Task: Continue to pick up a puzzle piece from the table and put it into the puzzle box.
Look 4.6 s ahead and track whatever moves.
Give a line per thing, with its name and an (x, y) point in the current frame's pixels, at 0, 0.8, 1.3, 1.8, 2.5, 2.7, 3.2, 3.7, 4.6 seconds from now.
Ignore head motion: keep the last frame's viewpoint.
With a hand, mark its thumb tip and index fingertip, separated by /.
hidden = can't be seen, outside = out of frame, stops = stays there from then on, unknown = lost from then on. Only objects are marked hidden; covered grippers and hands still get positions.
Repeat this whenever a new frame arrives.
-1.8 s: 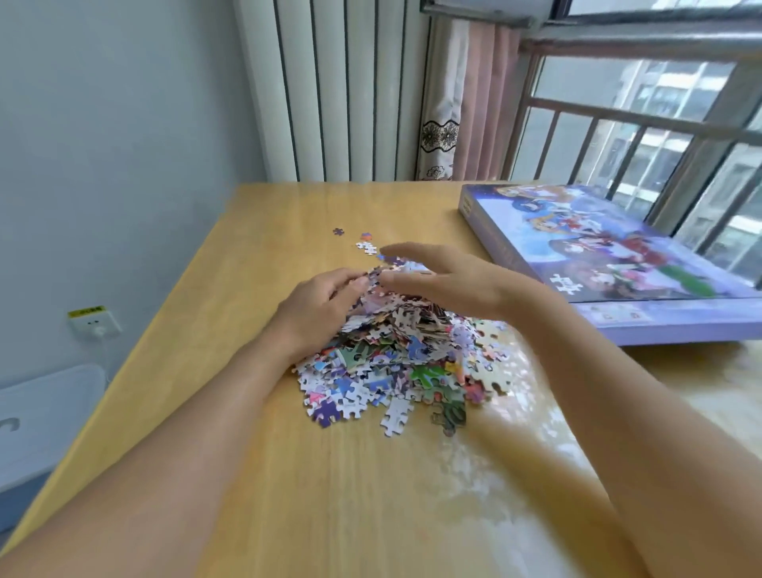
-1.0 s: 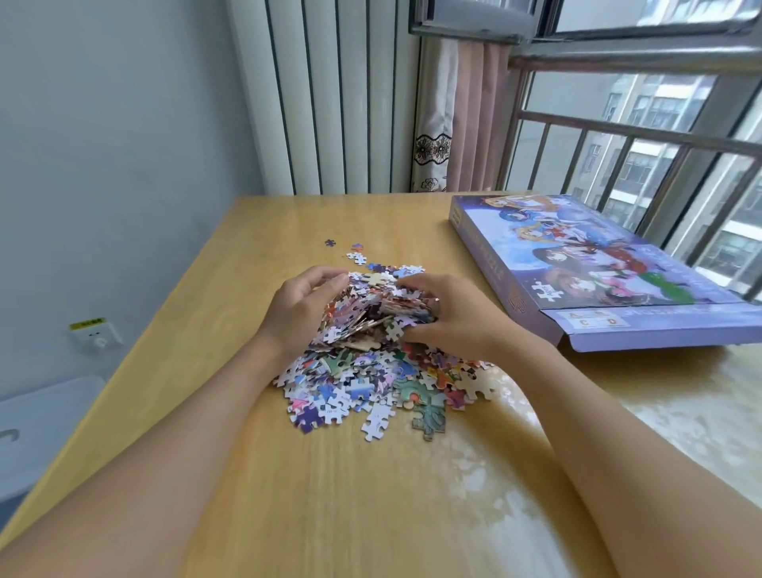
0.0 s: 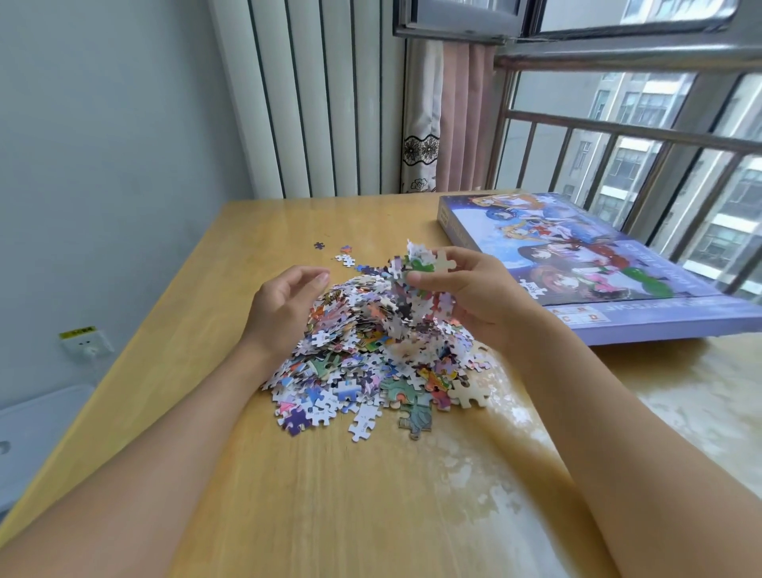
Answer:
purple puzzle box: (569, 260) (569, 260) (569, 260) (566, 251) (584, 236) (584, 235) (617, 228) (657, 112) (593, 246)
handful of puzzle pieces: (421, 281) (435, 280) (527, 318) (597, 341) (587, 272) (570, 273) (573, 252) hidden hidden
left hand: (324, 276)/(333, 273) (338, 280)/(337, 265) (493, 336)/(516, 269) (550, 272)/(531, 290) (553, 233)/(529, 263) (547, 223)/(526, 255) (536, 185)/(529, 215) (541, 147)/(525, 110) (545, 249)/(514, 282)
right hand: (409, 287)/(413, 264) (421, 289)/(430, 256) (522, 319)/(513, 314) (585, 340)/(578, 340) (607, 264)/(604, 243) (607, 265)/(603, 249) (612, 280)/(616, 239) (720, 91)/(722, 87) (610, 311)/(603, 297)

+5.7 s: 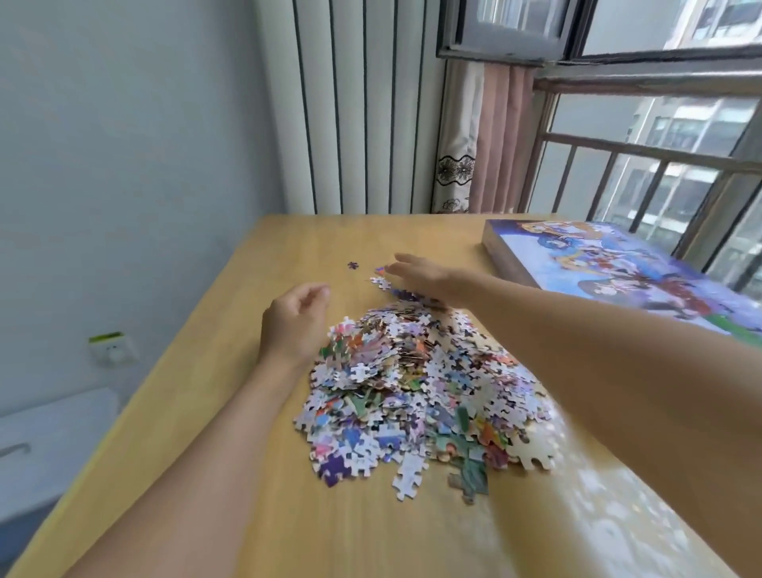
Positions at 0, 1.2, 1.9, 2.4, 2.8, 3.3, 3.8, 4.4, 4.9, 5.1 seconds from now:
pile of puzzle pieces: (414, 387) (414, 387) (414, 387) (395, 411) (390, 421) (505, 446) stops
handful of puzzle pieces: hidden hidden hidden (408, 334) (395, 340) (384, 330) (435, 305) (442, 307) (529, 329) (588, 345)
left hand: (325, 288)/(334, 285) (371, 305)/(375, 306) (366, 299)/(387, 304) (372, 307)/(382, 314) (360, 290)/(381, 302) (362, 292)/(378, 306) (402, 296)/(403, 292) (412, 308)/(412, 294) (449, 321)/(460, 291) (544, 365)/(546, 299)
right hand: (384, 268)/(395, 258) (389, 280)/(388, 285) (418, 390)/(401, 307) (407, 354)/(391, 299) (397, 343)/(385, 313) (405, 334)/(404, 315) (430, 309)/(450, 328) (433, 306)/(431, 311) (521, 323)/(534, 335) (596, 332)/(582, 338)

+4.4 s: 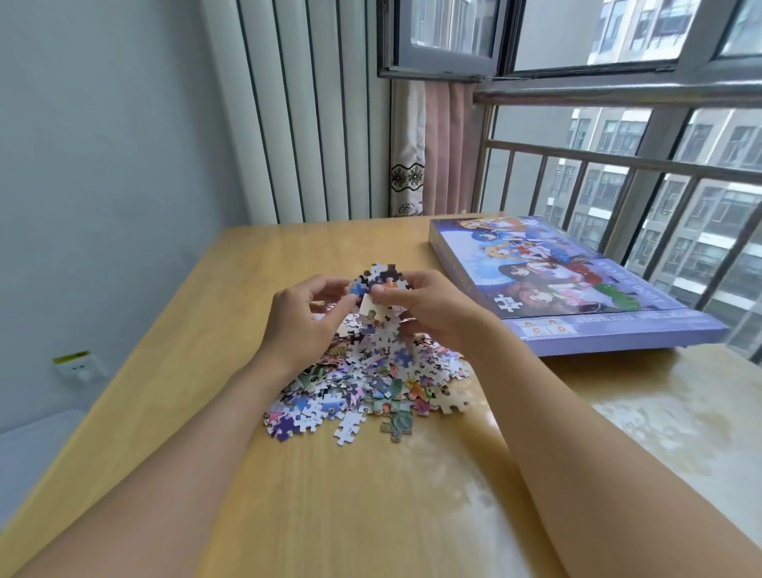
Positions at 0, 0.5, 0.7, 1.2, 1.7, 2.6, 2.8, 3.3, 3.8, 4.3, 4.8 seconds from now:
purple puzzle box: (548, 280) (548, 280) (548, 280) (539, 267) (553, 260) (568, 241) (565, 240) (580, 148) (570, 204) (531, 272) (531, 272)
handful of puzzle pieces: (381, 293) (447, 304) (489, 311) (550, 370) (578, 295) (549, 267) (540, 264) hidden hidden hidden hidden
left hand: (352, 294)/(352, 282) (383, 302)/(391, 277) (462, 332)/(463, 279) (519, 279)/(501, 309) (512, 240)/(489, 275) (487, 203)/(482, 232) (483, 200)/(476, 235) (482, 145)/(456, 112) (510, 208)/(506, 174) (477, 306)/(496, 290) (319, 330)/(298, 318)
right hand: (369, 291)/(371, 297) (437, 297)/(451, 308) (488, 297)/(485, 306) (547, 356)/(533, 368) (578, 288)/(576, 293) (617, 264)/(585, 252) (590, 296)/(580, 269) (657, 129)/(642, 133) (602, 238)/(591, 243) (497, 325)/(480, 324) (347, 373)/(412, 337)

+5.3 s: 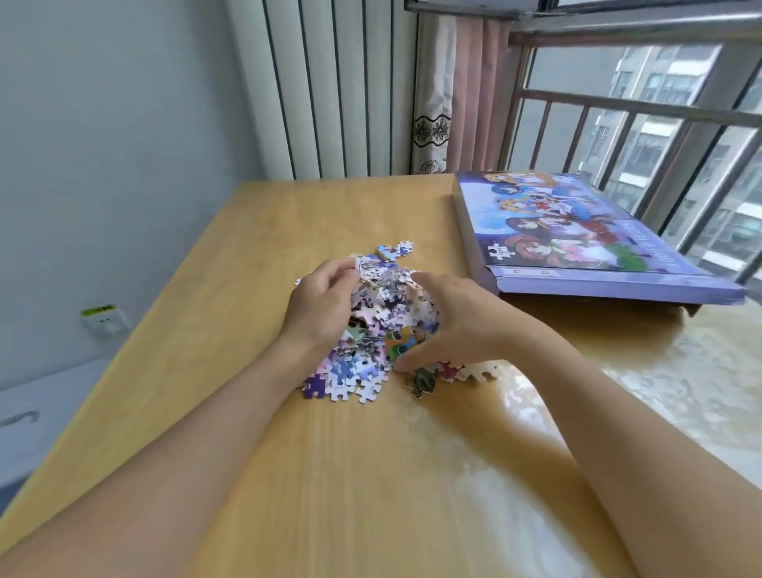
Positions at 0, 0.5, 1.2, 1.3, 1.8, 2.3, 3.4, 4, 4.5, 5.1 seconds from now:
purple puzzle box: (566, 236) (566, 236) (566, 236) (566, 236) (566, 236) (571, 226) (603, 196) (613, 195) (646, 79) (584, 215)
pile of puzzle pieces: (375, 328) (379, 340) (419, 316) stops
handful of puzzle pieces: hidden (409, 301) (433, 248) (435, 244) (544, 278) (596, 294) (585, 225) (586, 223) hidden hidden
left hand: (351, 268)/(359, 257) (367, 276)/(385, 269) (361, 261)/(373, 255) (361, 260)/(372, 252) (477, 305)/(477, 223) (511, 227)/(508, 230) (501, 155)/(494, 173) (510, 151)/(503, 167) (510, 109)/(498, 59) (511, 211)/(514, 188)
right hand: (391, 365)/(410, 277) (403, 332)/(407, 277) (415, 267)/(418, 256) (414, 266)/(416, 250) (523, 291)/(518, 271) (573, 297)/(563, 293) (622, 249)/(609, 221) (629, 249)/(623, 247) (706, 74)/(702, 70) (600, 257)/(575, 258)

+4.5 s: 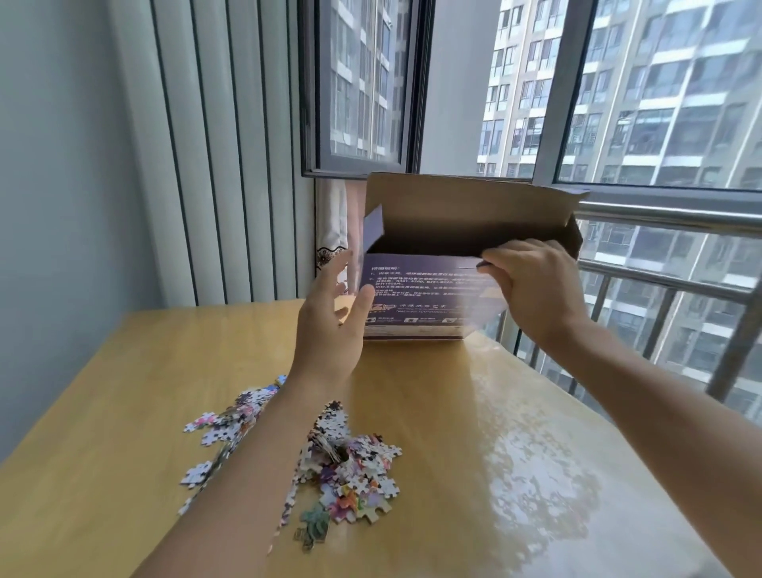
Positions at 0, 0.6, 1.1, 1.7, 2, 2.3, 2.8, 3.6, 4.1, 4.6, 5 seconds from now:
purple puzzle box: (458, 256) (444, 342) (428, 355) stops
handful of puzzle pieces: hidden hidden hidden hidden (290, 443) (285, 445) (296, 402) (294, 445) (303, 442) (342, 432) (412, 450)
left hand: (367, 284)/(355, 250) (383, 350)/(385, 330) (315, 385)/(328, 383) (261, 431)/(264, 409) (267, 417)/(275, 393) (257, 415)/(269, 376) (267, 418)/(270, 393) (270, 425)/(279, 407) (265, 419)/(275, 409) (261, 410)/(267, 396) (353, 393)/(367, 369)
right hand: (484, 264)/(483, 260) (458, 378)/(442, 378) (309, 477)/(347, 448) (257, 419)/(307, 427) (257, 420)/(285, 419) (250, 430)/(283, 422) (281, 417)/(293, 393) (269, 489)/(273, 416) (306, 464)/(289, 425) (326, 432)/(331, 408) (400, 446)/(395, 445)

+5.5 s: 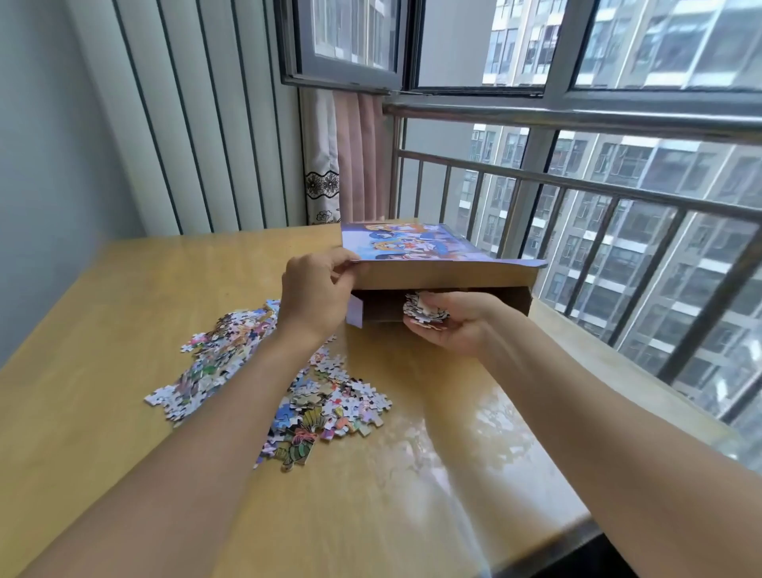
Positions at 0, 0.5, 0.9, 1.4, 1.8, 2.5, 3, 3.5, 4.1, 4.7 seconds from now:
purple puzzle box: (429, 265) (432, 264) (437, 266) (439, 266) (440, 264) (429, 276) (428, 283) stops
pile of puzzle pieces: (274, 381) (274, 381) (274, 381) (274, 381) (274, 381) (274, 381) (274, 381) (260, 378) (251, 365) (267, 380)
handful of puzzle pieces: (425, 311) (414, 294) (429, 297) hidden hidden hidden hidden hidden hidden hidden
handful of puzzle pieces: hidden hidden hidden hidden hidden hidden hidden hidden (271, 368) (308, 381)
left hand: (358, 261)/(360, 255) (351, 237)/(350, 232) (358, 239)/(358, 239) (361, 241)/(358, 237) (361, 239)/(359, 235) (379, 283)/(376, 285) (301, 362)/(274, 315) (294, 428)/(267, 342) (287, 386)/(250, 300) (272, 358)/(277, 319)
right hand: (415, 298)/(416, 302) (435, 292)/(432, 275) (472, 310)/(444, 288) (397, 308)/(405, 291) (400, 304)/(400, 292) (411, 333)/(400, 331) (311, 399)/(361, 396) (269, 403)/(321, 388) (236, 391)/(273, 350) (293, 394)/(303, 349)

